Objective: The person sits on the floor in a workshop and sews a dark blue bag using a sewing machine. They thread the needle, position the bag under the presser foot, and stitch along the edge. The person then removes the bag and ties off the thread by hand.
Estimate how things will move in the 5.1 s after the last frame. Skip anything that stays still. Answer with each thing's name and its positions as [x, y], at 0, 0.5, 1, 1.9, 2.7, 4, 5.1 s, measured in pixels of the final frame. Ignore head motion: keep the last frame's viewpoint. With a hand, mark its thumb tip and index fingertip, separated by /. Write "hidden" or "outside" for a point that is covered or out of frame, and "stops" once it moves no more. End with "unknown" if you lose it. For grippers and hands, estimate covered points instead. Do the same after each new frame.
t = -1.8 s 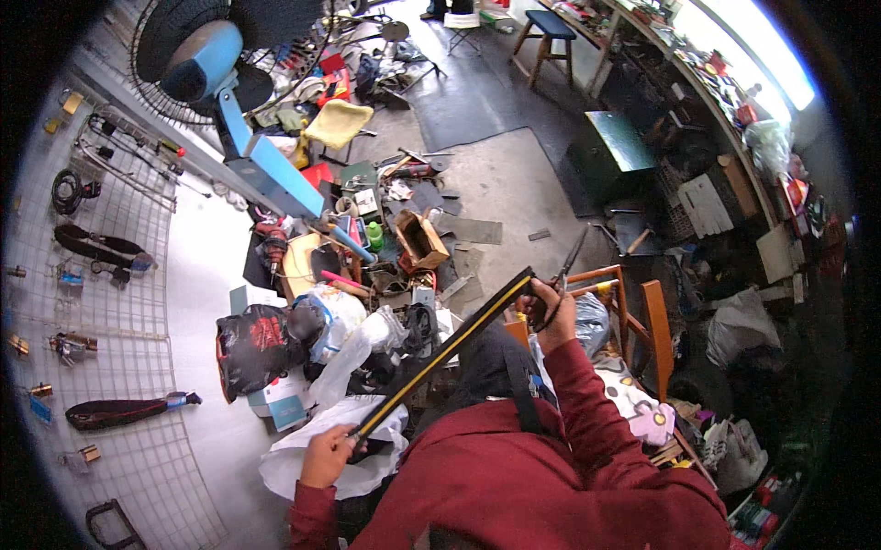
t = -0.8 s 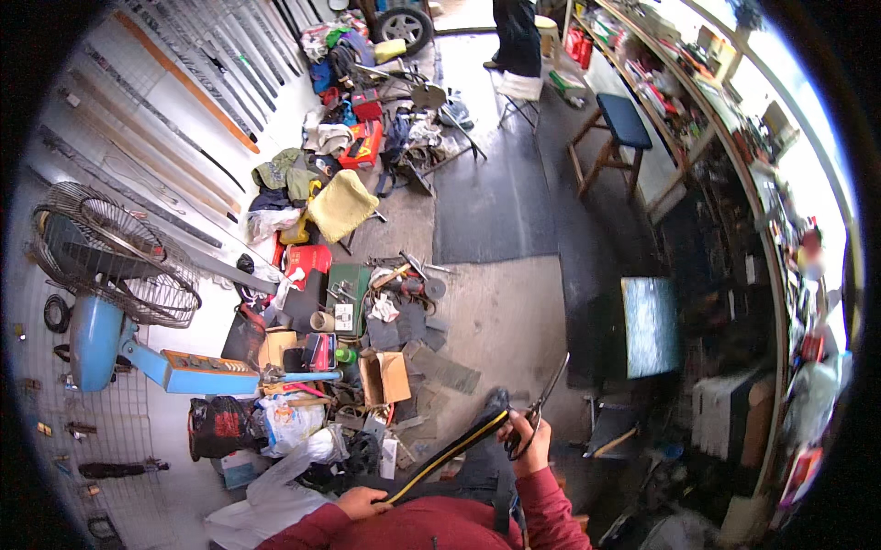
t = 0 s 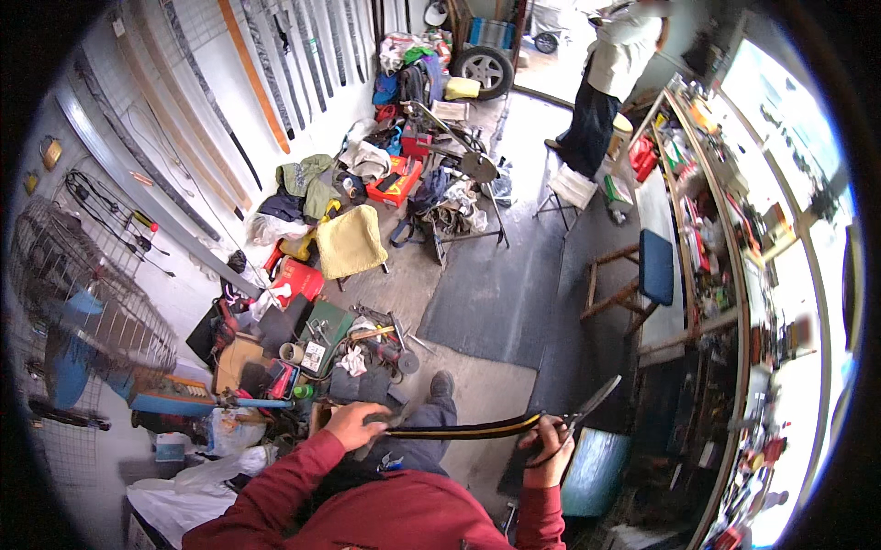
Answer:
black zipper strip with yellow stripe: [461, 432] [461, 276] [464, 208] [401, 183] [400, 207] [400, 173] [405, 188]
large metal scissors: [570, 422] [495, 255] [493, 216] [444, 224] [460, 215] hidden [448, 207]
dark blue shoulder bag: [428, 190] [428, 190] [428, 190] [428, 190] [428, 190] [433, 189] [397, 196]
left hand: [387, 428]/[389, 413] [458, 293]/[457, 294] [462, 178]/[463, 185] [394, 145]/[392, 153] [404, 206]/[404, 211] [412, 160]/[415, 167] [391, 179]/[394, 177]
right hand: [545, 420]/[543, 424] [472, 265]/[471, 272] [488, 221]/[502, 226] [438, 224]/[447, 232] [449, 215]/[460, 217] [395, 178]/[391, 181] [399, 193]/[399, 191]

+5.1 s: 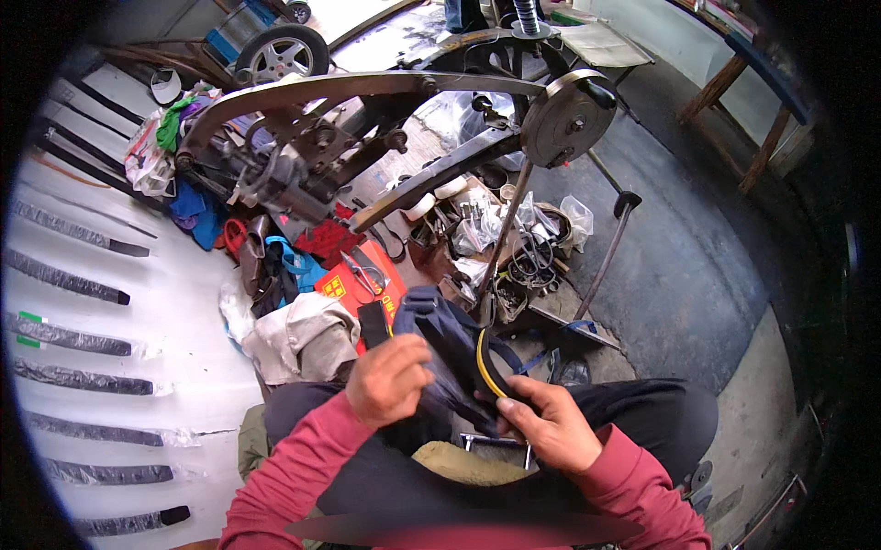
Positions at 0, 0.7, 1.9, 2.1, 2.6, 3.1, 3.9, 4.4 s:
black zipper strip with yellow stripe: [489, 367] [485, 383] [433, 415] [437, 416] [427, 422] [430, 422] [366, 386] [374, 379]
dark blue shoulder bag: [438, 355] [438, 388] [465, 383] [465, 388] [447, 389] [427, 389] [324, 376] [321, 367]
left hand: [418, 377]/[426, 375] [457, 472]/[474, 473] [428, 437]/[444, 414] [433, 434]/[443, 413] [417, 452]/[420, 422] [364, 418]/[367, 416] [196, 416]/[216, 392] [199, 414]/[218, 387]
right hand: [502, 404]/[485, 390] [452, 410]/[449, 411] [463, 427]/[466, 422] [465, 425]/[465, 424] [454, 426]/[473, 427] [491, 433]/[496, 426] [517, 357]/[505, 340] [543, 349]/[514, 325]

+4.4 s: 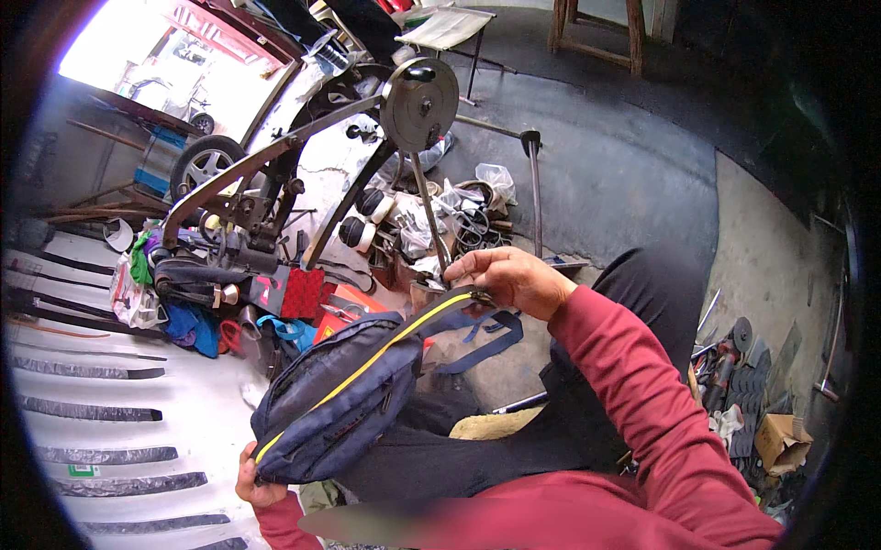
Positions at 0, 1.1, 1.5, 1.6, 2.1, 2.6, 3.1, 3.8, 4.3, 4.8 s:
black zipper strip with yellow stripe: [361, 370] [361, 352] [368, 351] [368, 358] [374, 390] [421, 303] [521, 234] [517, 249] [522, 245] [502, 267]
dark blue shoulder bag: [337, 399] [346, 396] [358, 392] [359, 392] [396, 390] [429, 358] [461, 279] [440, 274] [434, 281] [431, 282]
left hand: [244, 467]/[252, 439] [256, 457]/[260, 432] [284, 437]/[291, 418] [285, 432]/[298, 416] [313, 389]/[369, 395] [377, 360]/[393, 379] [432, 288]/[425, 301] [382, 262]/[389, 262] [373, 276]/[363, 269] [498, 285]/[498, 284]
right hand: [479, 282]/[449, 276] [494, 255]/[484, 245] [505, 253]/[499, 242] [501, 258]/[494, 244] [393, 387]/[391, 374] [447, 316]/[451, 322] [524, 242]/[519, 249] [519, 252]/[514, 249] [525, 240]/[520, 245] [508, 266]/[506, 271]

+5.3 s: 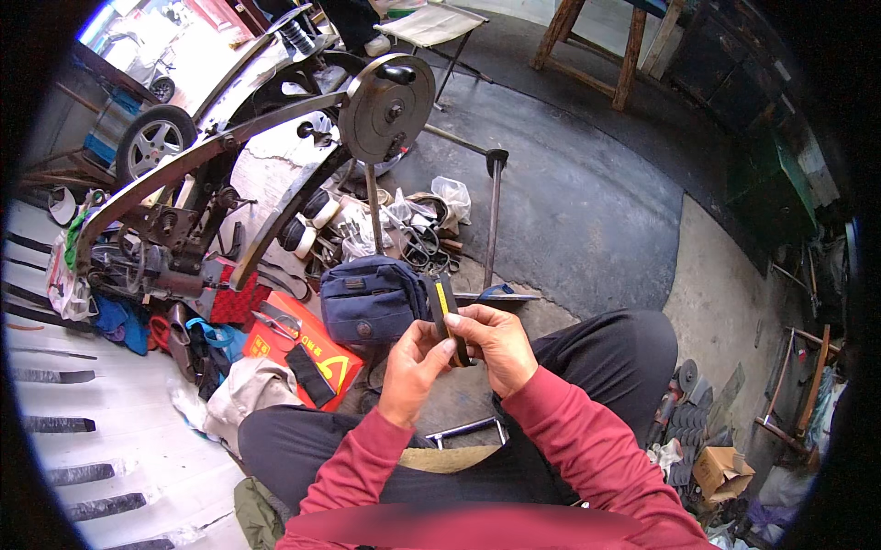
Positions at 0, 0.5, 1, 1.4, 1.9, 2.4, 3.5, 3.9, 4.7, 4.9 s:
black zipper strip with yellow stripe: [445, 313] [451, 333] [393, 356] [441, 339] [434, 356] [404, 357] [444, 364] [432, 378] [409, 379] [408, 379]
large metal scissors: [424, 249] [424, 249] [424, 249] [424, 249] [424, 249] [424, 249] [472, 290] [507, 330] [451, 394] [452, 395]
left hand: [452, 341]/[448, 334] [418, 372]/[415, 362] [335, 367]/[332, 368] [406, 386]/[411, 370] [427, 367]/[438, 368] [396, 368]/[404, 381] [434, 379]/[442, 383] [431, 381]/[440, 386] [412, 380]/[422, 388] [412, 380]/[421, 387]
right hand: [451, 316]/[448, 318] [472, 314]/[472, 304] [475, 369]/[460, 372] [461, 315]/[461, 319] [447, 320]/[449, 346] [438, 257]/[440, 246] [449, 341]/[453, 316] [488, 374]/[489, 364] [462, 434]/[477, 427] [463, 432]/[480, 430]

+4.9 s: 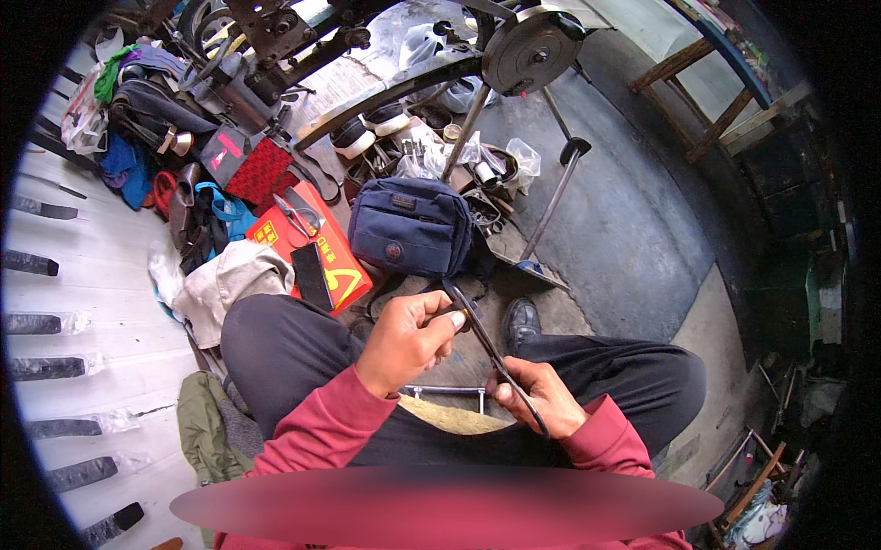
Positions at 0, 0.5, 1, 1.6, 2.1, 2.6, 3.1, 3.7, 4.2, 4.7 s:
black zipper strip with yellow stripe: [456, 313] [461, 317] [467, 317] [467, 311] [467, 317] [475, 327] stops
left hand: [460, 316]/[465, 327] [462, 317]/[467, 328] [470, 317]/[477, 326] [469, 314]/[475, 325] [469, 317]/[478, 324] [476, 328]/[479, 338] stops

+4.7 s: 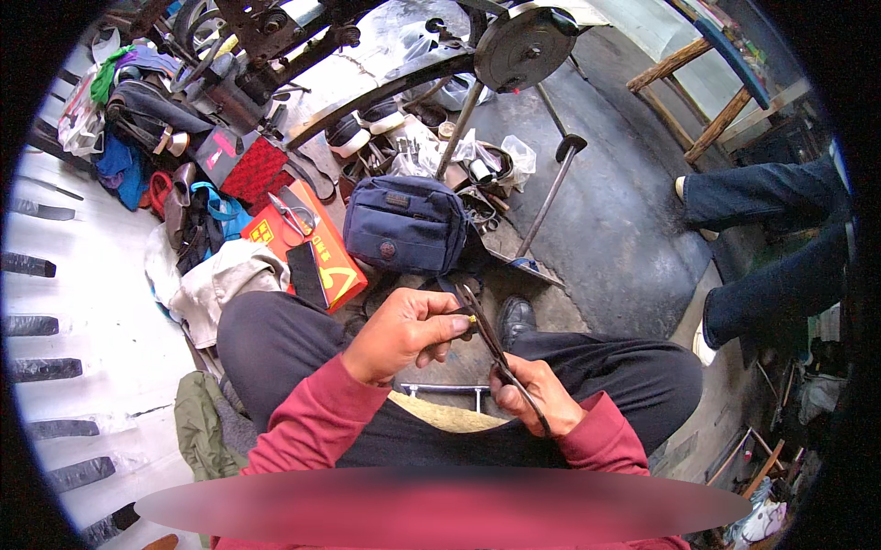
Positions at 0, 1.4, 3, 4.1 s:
black zipper strip with yellow stripe: [468, 323] [468, 327] [408, 334] [556, 198]
large metal scissors: [494, 345] [494, 345] [477, 191] [483, 193]
left hand: [467, 321]/[467, 332] [470, 323]/[473, 334] [408, 330]/[414, 329] [386, 227]/[387, 216]
right hand: [488, 394]/[484, 381] [488, 389]/[494, 386] [469, 195]/[481, 186] [566, 192]/[532, 215]

